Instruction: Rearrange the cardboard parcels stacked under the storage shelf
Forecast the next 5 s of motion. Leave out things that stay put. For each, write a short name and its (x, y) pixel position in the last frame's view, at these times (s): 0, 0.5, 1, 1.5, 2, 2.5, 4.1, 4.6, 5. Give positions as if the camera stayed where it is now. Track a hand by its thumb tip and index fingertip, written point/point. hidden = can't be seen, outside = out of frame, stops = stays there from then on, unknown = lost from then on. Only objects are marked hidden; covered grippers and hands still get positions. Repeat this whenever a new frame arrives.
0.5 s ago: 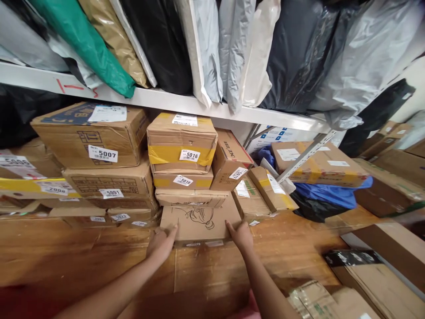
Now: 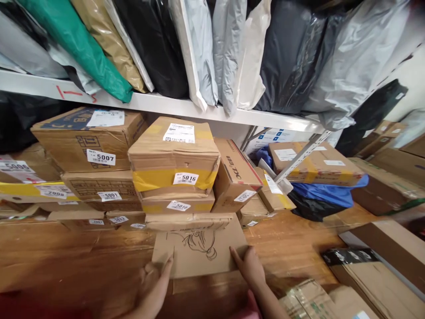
large flat carton with line drawing and green print: (199, 246) (204, 257) (198, 252) (198, 251) (198, 251) (197, 249) stops
yellow-taped box labeled 5016: (175, 158) (175, 158) (175, 158) (175, 158) (175, 158) (175, 158) (169, 176) (166, 170) (165, 168)
flat yellow-taped box labeled 5010: (178, 204) (178, 204) (178, 204) (178, 204) (178, 204) (178, 204) (213, 235) (191, 219) (179, 215)
flat worn brown box with clear tape: (189, 221) (185, 229) (187, 217) (188, 210) (191, 211) (193, 209) (214, 255) (193, 239) (188, 238)
narrow OCL carton with red stripe: (234, 175) (234, 175) (234, 175) (234, 175) (234, 175) (234, 175) (236, 202) (240, 189) (237, 187)
right hand: (233, 246)/(240, 248) (252, 235)/(241, 248) (231, 245)/(244, 239) (220, 202)/(223, 194) (223, 205)/(224, 200) (229, 225)/(238, 229) (226, 252)/(223, 238) (231, 228)/(225, 226) (231, 224)/(224, 234)

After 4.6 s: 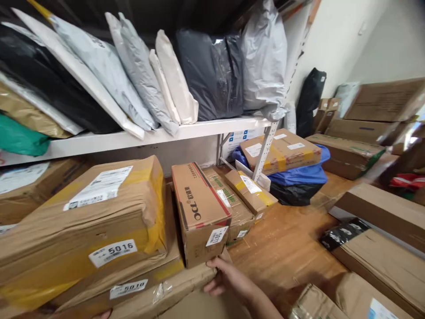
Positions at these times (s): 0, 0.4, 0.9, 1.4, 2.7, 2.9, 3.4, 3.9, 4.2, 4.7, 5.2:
yellow-taped box labeled 5016: (86, 226) (101, 218) (105, 209) (86, 220) (132, 184) (140, 192) (141, 197) (137, 200) (137, 200) (137, 200) (147, 206)
flat yellow-taped box labeled 5010: (126, 282) (131, 271) (144, 255) (83, 297) (158, 209) (164, 220) (166, 220) (157, 225) (157, 225) (158, 232) (157, 237)
flat worn brown box with clear tape: (166, 291) (164, 290) (169, 277) (186, 268) (177, 223) (185, 217) (184, 213) (180, 218) (181, 217) (181, 219) (183, 217)
narrow OCL carton with red stripe: (201, 211) (204, 206) (203, 197) (212, 200) (185, 180) (182, 169) stops
right hand: (209, 258)/(205, 256) (209, 252)/(208, 265) (206, 248)/(210, 258) (181, 270)/(175, 287) (165, 218)/(162, 230) (168, 222)/(167, 227) (192, 215)/(199, 211) (189, 218)/(195, 216) (191, 218)/(197, 219) (190, 223)/(196, 219) (173, 221)/(174, 222)

